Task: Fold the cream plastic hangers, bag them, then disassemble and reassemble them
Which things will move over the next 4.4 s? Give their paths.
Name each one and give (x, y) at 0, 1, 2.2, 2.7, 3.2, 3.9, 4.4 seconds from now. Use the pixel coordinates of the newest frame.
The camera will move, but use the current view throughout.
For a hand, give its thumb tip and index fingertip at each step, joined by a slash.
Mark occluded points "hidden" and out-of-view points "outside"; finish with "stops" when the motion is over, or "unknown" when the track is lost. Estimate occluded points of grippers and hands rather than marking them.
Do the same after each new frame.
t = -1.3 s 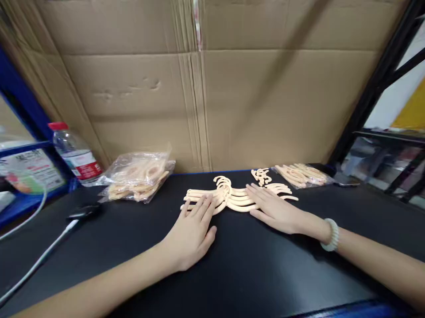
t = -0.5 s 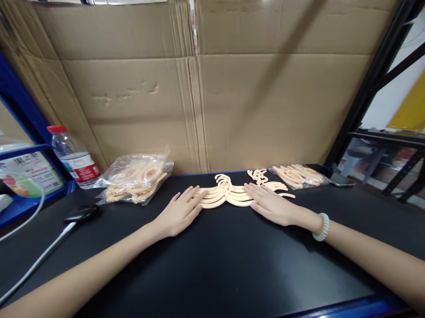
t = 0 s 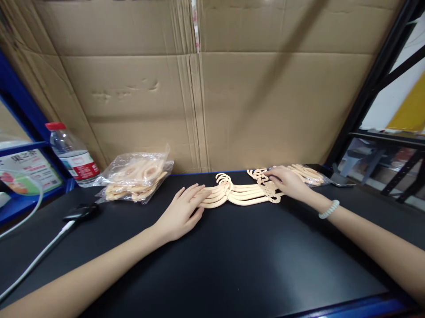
cream plastic hanger: (227, 197) (227, 197) (227, 197) (230, 189) (250, 176) (254, 185) (251, 187)
cream hanger end piece: hidden (270, 175) (207, 211) (176, 189) (180, 185) (187, 189) (187, 195)
left hand: (201, 207)/(210, 194) (217, 237)/(230, 239) (217, 209)/(213, 219) (196, 190)/(191, 195) (198, 191)/(195, 193) (200, 197)/(197, 197) (205, 207)/(197, 205)
right hand: (270, 177)/(262, 176) (272, 177)/(270, 182) (233, 219)/(230, 210) (247, 199)/(251, 202) (259, 187)/(254, 185) (259, 191)/(255, 191) (259, 196)/(252, 194)

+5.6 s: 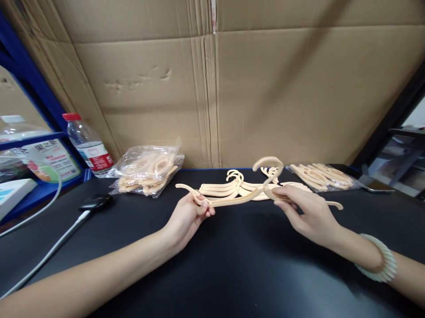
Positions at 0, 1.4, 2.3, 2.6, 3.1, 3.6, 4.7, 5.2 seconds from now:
cream plastic hanger: (264, 187) (249, 217) (245, 209) (242, 204) stops
cream hanger end piece: (193, 193) (175, 242) (174, 236) (173, 230) (173, 223) stops
cream hanger end piece: hidden hidden hidden hidden hidden (275, 170) (257, 176) (211, 206)
left hand: (212, 207)/(202, 202) (244, 277)/(250, 236) (243, 274)/(248, 225) (241, 267)/(242, 218) (236, 266)/(255, 234) (237, 267)/(254, 241) (245, 244)/(248, 222) (234, 215)/(225, 220)
right hand: (279, 200)/(271, 196) (268, 227)/(266, 229) (268, 209)/(261, 196) (296, 224)/(291, 217) (289, 189)/(287, 193) (277, 169)/(271, 171) (263, 167)/(263, 165) (249, 194)/(248, 196)

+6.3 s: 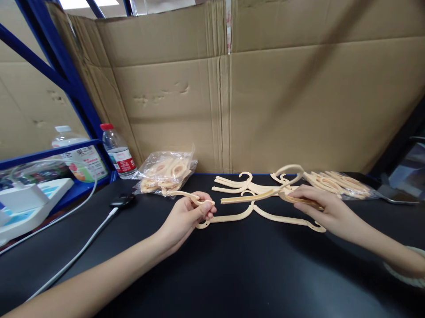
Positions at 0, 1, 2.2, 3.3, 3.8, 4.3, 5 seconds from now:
cream plastic hanger: (282, 187) (286, 196) (269, 190) (258, 205) (257, 210) stops
cream hanger end piece: (190, 196) (201, 206) (191, 207) (191, 226) (191, 223) (190, 222) (190, 218)
left hand: (215, 204)/(209, 204) (222, 217)/(214, 221) (216, 210)/(206, 212) (235, 275)/(248, 269) (232, 273)/(245, 262) (233, 271)/(246, 258) (232, 271)/(245, 254)
right hand: (294, 203)/(286, 200) (294, 209)/(287, 207) (293, 215)/(285, 210) (285, 220)/(282, 223) (286, 221)/(286, 228) (286, 221)/(285, 227) (284, 222)/(278, 217)

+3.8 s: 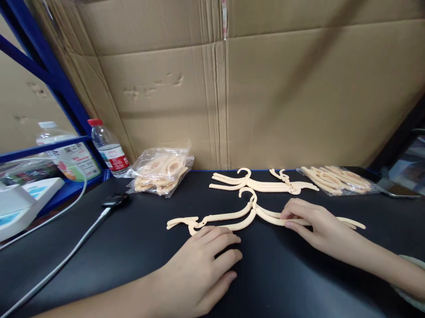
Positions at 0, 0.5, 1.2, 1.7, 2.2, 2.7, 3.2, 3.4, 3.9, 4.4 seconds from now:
cream hanger end piece: (186, 220) (186, 220) (186, 220) (189, 210) (193, 207) stops
cream hanger end piece: (187, 223) (185, 222) (186, 219) (188, 214) (193, 211) stops
cream hanger end piece: hidden hidden hidden hidden hidden (284, 174) (285, 174) (284, 174) (292, 163) (228, 212)
left hand: (230, 275)/(244, 263) (231, 274)/(244, 259) (230, 273)/(243, 254) (230, 268)/(242, 242) (228, 261)/(239, 233) (228, 261)/(240, 234) (229, 266)/(248, 251) (229, 266)/(247, 250) (228, 267)/(246, 250) (233, 231)/(235, 213)
right hand: (286, 219)/(287, 226) (286, 219)/(285, 225) (285, 219)/(278, 214) (284, 217)/(279, 212) (285, 211)/(281, 208) (287, 208)/(281, 200) (287, 174)/(288, 174) (277, 178)/(281, 174) (291, 156)/(294, 164) (239, 203)/(245, 210)

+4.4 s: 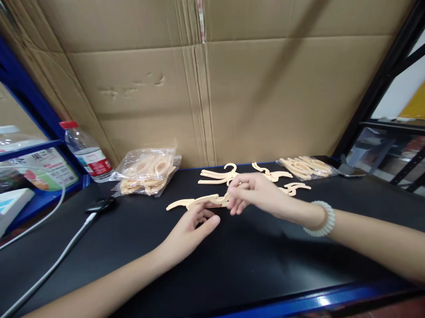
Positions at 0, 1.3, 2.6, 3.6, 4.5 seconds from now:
cream plastic hanger: (232, 177) (233, 163) (257, 176) (246, 187) (243, 176)
cream hanger end piece: (214, 199) (193, 203) (186, 191) (182, 201) (187, 206)
left hand: (220, 216)/(222, 201) (216, 210)/(213, 212) (202, 200)/(198, 204) (199, 214)/(191, 211) (224, 255)/(239, 252)
right hand: (223, 190)/(229, 197) (253, 168)/(255, 169) (270, 185)/(266, 185) (266, 194)/(262, 194) (265, 190)/(266, 196)

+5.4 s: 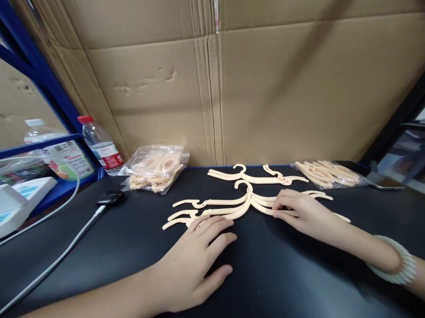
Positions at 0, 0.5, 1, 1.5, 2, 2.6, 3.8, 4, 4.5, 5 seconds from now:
cream hanger end piece: (183, 222) (189, 211) (190, 208) stops
cream hanger end piece: hidden hidden (276, 170) (276, 170) (276, 170) (280, 171) (277, 156) (248, 179) (220, 218) (208, 213)
left hand: (226, 268)/(242, 244) (226, 265)/(241, 238) (224, 255)/(239, 231) (226, 251)/(241, 230) (226, 246)/(241, 230) (226, 245)/(241, 231) (226, 241)/(239, 226) (233, 231)/(236, 212) (229, 217)/(226, 227) (229, 221)/(220, 224)
right hand: (275, 209)/(277, 217) (281, 205)/(279, 208) (280, 202)/(269, 199) (280, 200)/(271, 201) (288, 174)/(280, 171) (281, 174)/(278, 180) (287, 160)/(290, 160) (261, 193)/(265, 188) (258, 195)/(255, 194) (272, 182)/(272, 185)

